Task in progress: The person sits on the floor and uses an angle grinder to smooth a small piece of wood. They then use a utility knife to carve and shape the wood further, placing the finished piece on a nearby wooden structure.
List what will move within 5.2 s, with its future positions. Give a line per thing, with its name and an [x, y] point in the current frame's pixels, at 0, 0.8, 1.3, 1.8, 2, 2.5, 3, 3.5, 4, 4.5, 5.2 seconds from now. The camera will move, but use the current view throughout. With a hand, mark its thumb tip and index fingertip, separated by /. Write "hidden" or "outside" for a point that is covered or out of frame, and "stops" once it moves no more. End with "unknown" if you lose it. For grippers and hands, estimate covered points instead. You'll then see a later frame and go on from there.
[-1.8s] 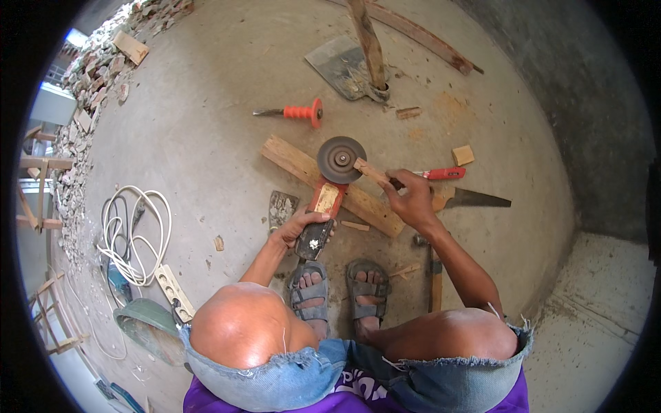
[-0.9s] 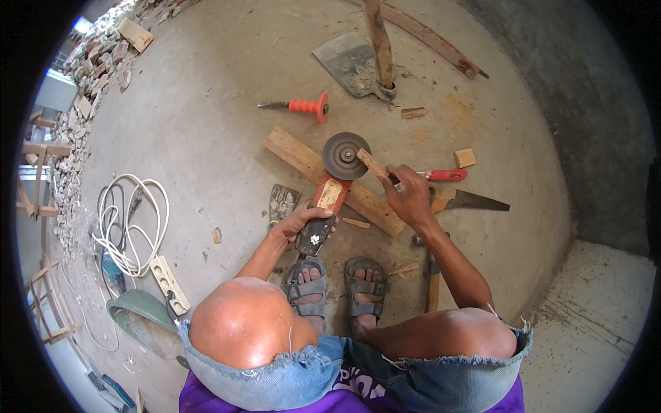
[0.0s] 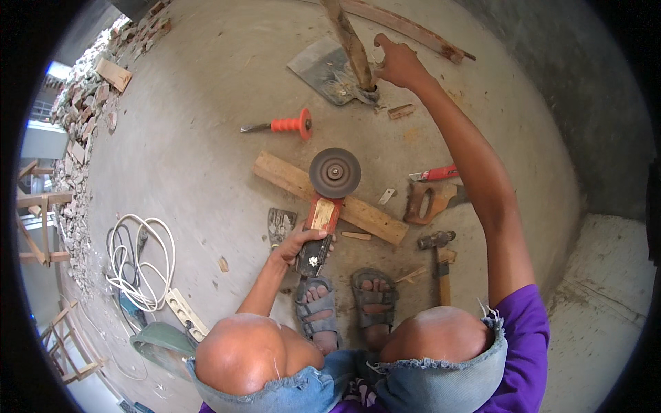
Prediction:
small wooden wedge: [376, 70] [371, 80] [370, 78] [370, 78] [369, 78] [370, 78] [370, 78] [368, 74] [370, 74] [386, 128] [360, 174]
right hand: [375, 69]/[376, 45] [366, 74]/[368, 47] [367, 74]/[370, 50] [366, 74]/[369, 51] [364, 75]/[369, 53] [405, 89]/[410, 94] [357, 303]/[355, 301] [367, 75]/[377, 59] [370, 66]/[382, 63] [401, 128]/[400, 128] [378, 187]/[373, 177]

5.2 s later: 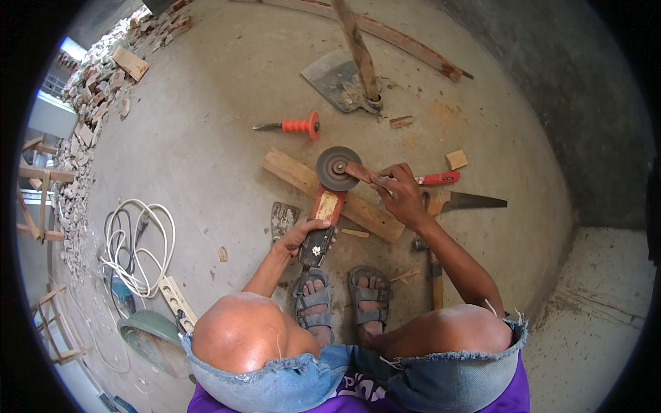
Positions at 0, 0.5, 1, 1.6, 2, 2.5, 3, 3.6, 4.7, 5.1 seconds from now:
small wooden wedge: [362, 173] [362, 174] [390, 174] [408, 188] [391, 178] [366, 176] [364, 174] [362, 175] [355, 178] [354, 180]
right hand: [378, 187]/[374, 176] [378, 189]/[373, 179] [404, 182]/[393, 173] [411, 182]/[405, 182] [406, 175]/[398, 176] [378, 190]/[379, 178] stops

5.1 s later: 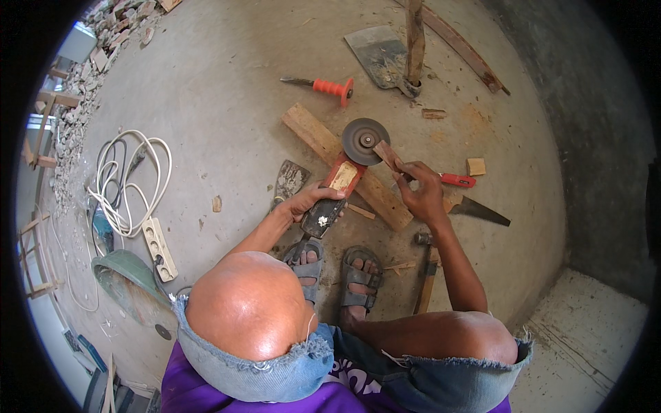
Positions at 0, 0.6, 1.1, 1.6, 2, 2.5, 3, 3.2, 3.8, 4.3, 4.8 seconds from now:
red and black angle grinder: [345, 177] [344, 176] [345, 176] [344, 176] [344, 175] [342, 174] [357, 177] [391, 177] [485, 218] [422, 210] [408, 205]
small wooden wedge: [389, 157] [392, 154] [392, 155] [413, 166] [389, 227] [378, 236] [378, 236] [378, 236] [368, 192] [372, 180] [375, 181]
left hand: [341, 194]/[344, 190] [341, 195]/[343, 190] [342, 194]/[344, 190] [340, 194]/[343, 191] [341, 193]/[342, 193] [338, 189]/[344, 195] [358, 190]/[357, 200] [354, 182]/[350, 183] [352, 202]/[350, 185] [353, 195]/[351, 185] [356, 195]/[352, 188]
right hand: [399, 176]/[398, 163] [399, 174]/[399, 160] [395, 174]/[397, 159] [425, 176]/[416, 178] [394, 210]/[394, 225] [344, 197]/[321, 201] [355, 198]/[335, 194] [398, 195]/[369, 196] [480, 225]/[471, 209] [413, 227]/[437, 200] [404, 225]/[424, 194]

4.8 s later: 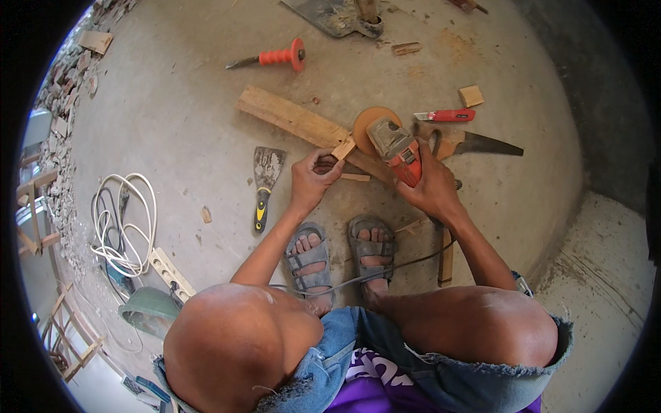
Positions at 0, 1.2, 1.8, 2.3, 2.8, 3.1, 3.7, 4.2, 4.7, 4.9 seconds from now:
red and black angle grinder: [402, 157] [394, 156] [393, 157] [399, 155] [397, 150] [400, 156] [427, 142] [435, 147] [401, 158] [395, 155]
left hand: [341, 162]/[335, 154] [344, 165]/[335, 153] [340, 166]/[331, 152] [345, 161]/[338, 152] [343, 162]/[336, 152] [345, 162]/[338, 150] [350, 157]/[338, 139] [356, 152]/[347, 138] [342, 162]/[334, 153] [341, 163]/[334, 155]
right hand: [403, 181]/[418, 141] [397, 179]/[411, 130] [393, 179]/[407, 129] [399, 178]/[413, 129] [397, 174]/[411, 124] [402, 177]/[415, 127] [418, 162]/[439, 127] [424, 158]/[442, 120] [403, 182]/[416, 131] [399, 182]/[409, 129]

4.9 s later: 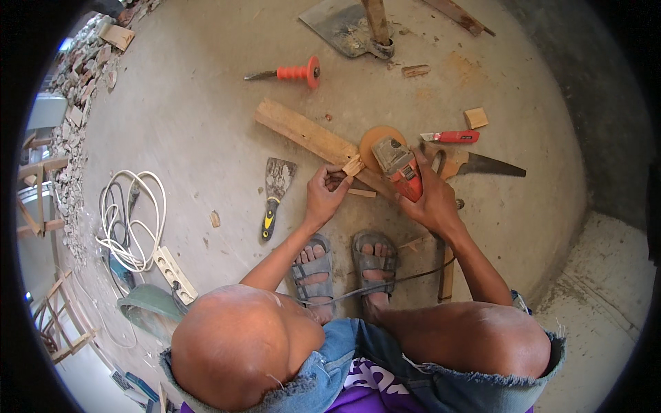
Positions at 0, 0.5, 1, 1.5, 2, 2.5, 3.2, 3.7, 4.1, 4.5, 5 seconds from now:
red and black angle grinder: [402, 172] [401, 176] [401, 176] [401, 173] [398, 170] [409, 165] [407, 171] [421, 167] [410, 173] [408, 171] [402, 173]
left hand: [350, 178]/[344, 170] [350, 177]/[345, 170] [351, 177]/[346, 170] [351, 178]/[346, 171] [351, 179]/[344, 172] [354, 179]/[346, 171] [347, 181]/[341, 173] [337, 171]/[338, 173] stops
right hand: [404, 198]/[416, 148] [404, 200]/[415, 150] [403, 199]/[415, 150] [404, 195]/[414, 146] [402, 193]/[412, 146] [409, 188]/[424, 140] [407, 194]/[420, 146] [419, 191]/[438, 146] [410, 196]/[426, 149] [409, 196]/[423, 147] [404, 197]/[418, 147]

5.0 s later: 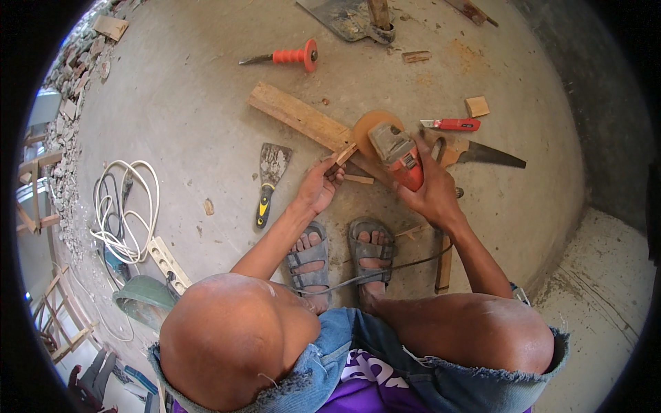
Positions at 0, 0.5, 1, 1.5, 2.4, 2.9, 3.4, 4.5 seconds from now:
red and black angle grinder: [401, 160] [406, 154] [415, 150] [430, 153] [410, 170] [411, 170] [411, 171] [443, 170]
small wooden wedge: [346, 154] [350, 151] [351, 150] [353, 157] [355, 163] stops
left hand: [331, 157]/[337, 157] [332, 157]/[337, 156] [330, 158]/[336, 157] [346, 168]/[339, 157] [348, 171]/[345, 162] [351, 173]/[346, 161] [349, 172]/[347, 160] [361, 181]/[355, 164]
right hand: [402, 185]/[417, 134] [405, 178]/[422, 128] [412, 175]/[432, 128] [423, 177]/[447, 132] [412, 197]/[429, 146] [412, 198]/[428, 147] [411, 197]/[427, 146] [430, 191]/[459, 155]

